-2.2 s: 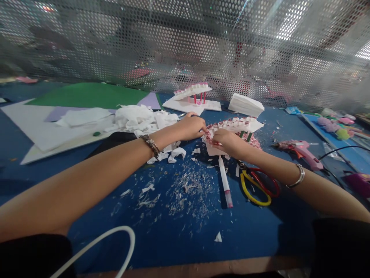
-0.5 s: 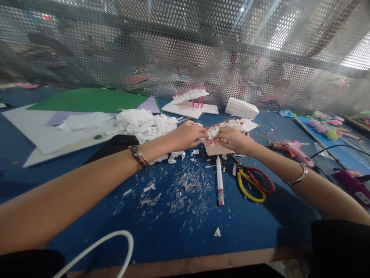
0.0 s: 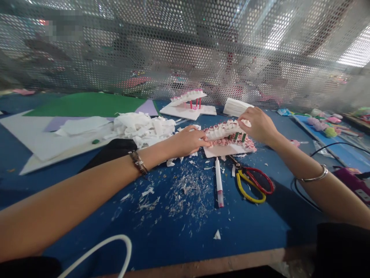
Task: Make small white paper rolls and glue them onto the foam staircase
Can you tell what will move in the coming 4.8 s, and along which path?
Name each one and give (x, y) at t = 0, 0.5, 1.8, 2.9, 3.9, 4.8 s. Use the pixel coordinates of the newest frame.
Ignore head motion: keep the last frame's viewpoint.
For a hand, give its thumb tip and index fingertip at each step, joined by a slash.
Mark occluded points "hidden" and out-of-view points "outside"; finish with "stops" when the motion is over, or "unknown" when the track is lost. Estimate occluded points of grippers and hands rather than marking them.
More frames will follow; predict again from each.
foam staircase with red-white flowers and green posts: (228, 139) (230, 138) (228, 115) (242, 121) stops
pile of white paper scraps: (143, 129) (143, 129) (143, 129) (143, 129) (143, 129) (150, 137)
right hand: (240, 122)/(238, 123) (243, 126)/(240, 117) (239, 114)/(246, 83) (250, 106)/(254, 102) (253, 113)/(255, 108) (232, 126)/(229, 124)

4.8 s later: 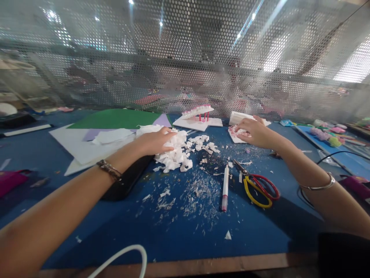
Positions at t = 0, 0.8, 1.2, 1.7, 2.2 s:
pile of white paper scraps: (166, 145) (169, 146) (169, 146) (169, 146) (177, 147)
left hand: (173, 148)/(178, 135) (174, 118)/(179, 115) (172, 114)/(177, 108) (163, 124)/(164, 120) (166, 138)/(168, 134)
right hand: (238, 135)/(235, 134) (236, 145)/(235, 145) (235, 148)/(234, 149) (238, 150)/(237, 152) (250, 137)/(247, 139)

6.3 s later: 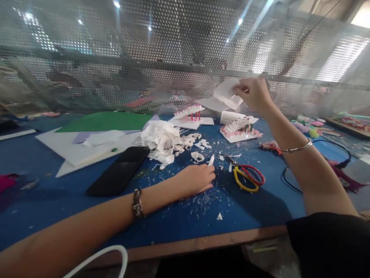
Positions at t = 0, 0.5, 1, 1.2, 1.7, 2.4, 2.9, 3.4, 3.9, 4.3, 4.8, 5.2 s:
white tissue sheet: (223, 97) (215, 148) (216, 184) (210, 183) (201, 165) (202, 180) (204, 186) (216, 170) (203, 183) (206, 178) (205, 174) (207, 174)
white pen with pink cap: (210, 164) (200, 157) (190, 152) stops
left hand: (211, 187)/(210, 182) (196, 175)/(189, 133) (221, 225)/(220, 183) (204, 191)/(210, 185) (186, 171)/(201, 172) (180, 187)/(194, 184) (197, 194)/(195, 196) (203, 175)/(211, 170) (181, 198)/(191, 195) (187, 181)/(180, 191) (185, 170)/(178, 176) (194, 191)/(205, 176)
right hand: (237, 90)/(234, 95) (231, 148)/(231, 146) (223, 199)/(223, 196) (221, 189)/(220, 182) (227, 176)/(222, 177) (231, 177)/(218, 177) (218, 210)/(211, 192) (234, 172)/(230, 175) (227, 194)/(226, 199) (222, 179)/(226, 182) (221, 168)/(225, 171) (221, 169)/(220, 168)

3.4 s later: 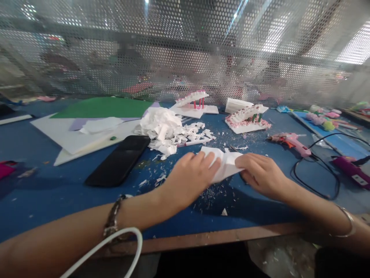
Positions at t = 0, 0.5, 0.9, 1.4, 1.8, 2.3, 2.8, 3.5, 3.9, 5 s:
white tissue sheet: (222, 164) (208, 176) (211, 171) (209, 166) (212, 167) (211, 167) (212, 167) (209, 165) stops
left hand: (208, 168)/(216, 163) (185, 192)/(194, 188) (190, 173)/(183, 183) (188, 161)/(181, 167) (198, 183)/(210, 169) (198, 194)/(211, 171) (198, 198)/(211, 174) (194, 177)/(205, 169) (187, 171)/(203, 170) (196, 187)/(209, 179)
right hand: (243, 167)/(237, 170) (234, 189)/(232, 194) (228, 173)/(231, 175) (226, 160)/(230, 164) (226, 162)/(225, 160) (226, 157)/(224, 161) (228, 160)/(225, 161) (223, 174)/(213, 171) (224, 174)/(214, 170) (230, 173)/(221, 171)

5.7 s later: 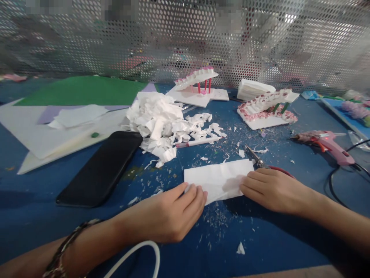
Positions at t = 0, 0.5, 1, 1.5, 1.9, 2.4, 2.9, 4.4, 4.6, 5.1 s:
white tissue sheet: (219, 181) (218, 184) (220, 185) (217, 212) (219, 217) (215, 191) (214, 191) (217, 187) stops
left hand: (196, 213)/(206, 200) (202, 189)/(204, 167) (202, 190)/(202, 154) (197, 213)/(213, 215) (197, 220)/(199, 223) (193, 198)/(175, 208) (191, 198)/(192, 168) (197, 260)/(222, 212) (197, 259)/(221, 210) (201, 225)/(205, 205)
right hand: (246, 192)/(244, 190) (239, 180)/(232, 166) (237, 171)/(241, 169) (261, 216)/(257, 216) (255, 211)/(241, 212) (242, 188)/(245, 190) (242, 185)/(254, 193) (244, 197)/(235, 185) (246, 234)/(224, 210) (250, 210)/(236, 199)

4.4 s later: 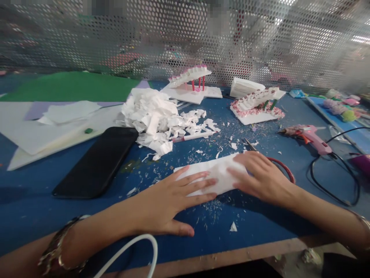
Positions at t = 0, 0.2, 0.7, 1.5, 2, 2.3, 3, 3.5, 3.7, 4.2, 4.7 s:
white tissue sheet: (211, 176) (210, 174) (210, 177) (207, 172) (206, 169) (206, 169) (207, 168) (215, 165) (218, 167) (213, 181) (218, 184)
left hand: (194, 239)/(216, 197) (194, 238)/(215, 196) (197, 210)/(201, 192) (200, 188)/(202, 187) (194, 181)/(191, 181) (190, 170)/(181, 176) (187, 167)/(195, 164) (205, 171)/(221, 147) (229, 164)/(216, 171) (224, 196)/(219, 188) (225, 191)/(225, 198)
right hand: (236, 184)/(227, 173) (238, 214)/(218, 196) (241, 194)/(229, 186) (221, 193)/(214, 181) (224, 175)/(222, 175) (221, 163)/(228, 167) (221, 163)/(222, 159) (227, 163)/(226, 161) (233, 161)/(232, 158) (242, 161)/(240, 157) (244, 163)/(242, 158)

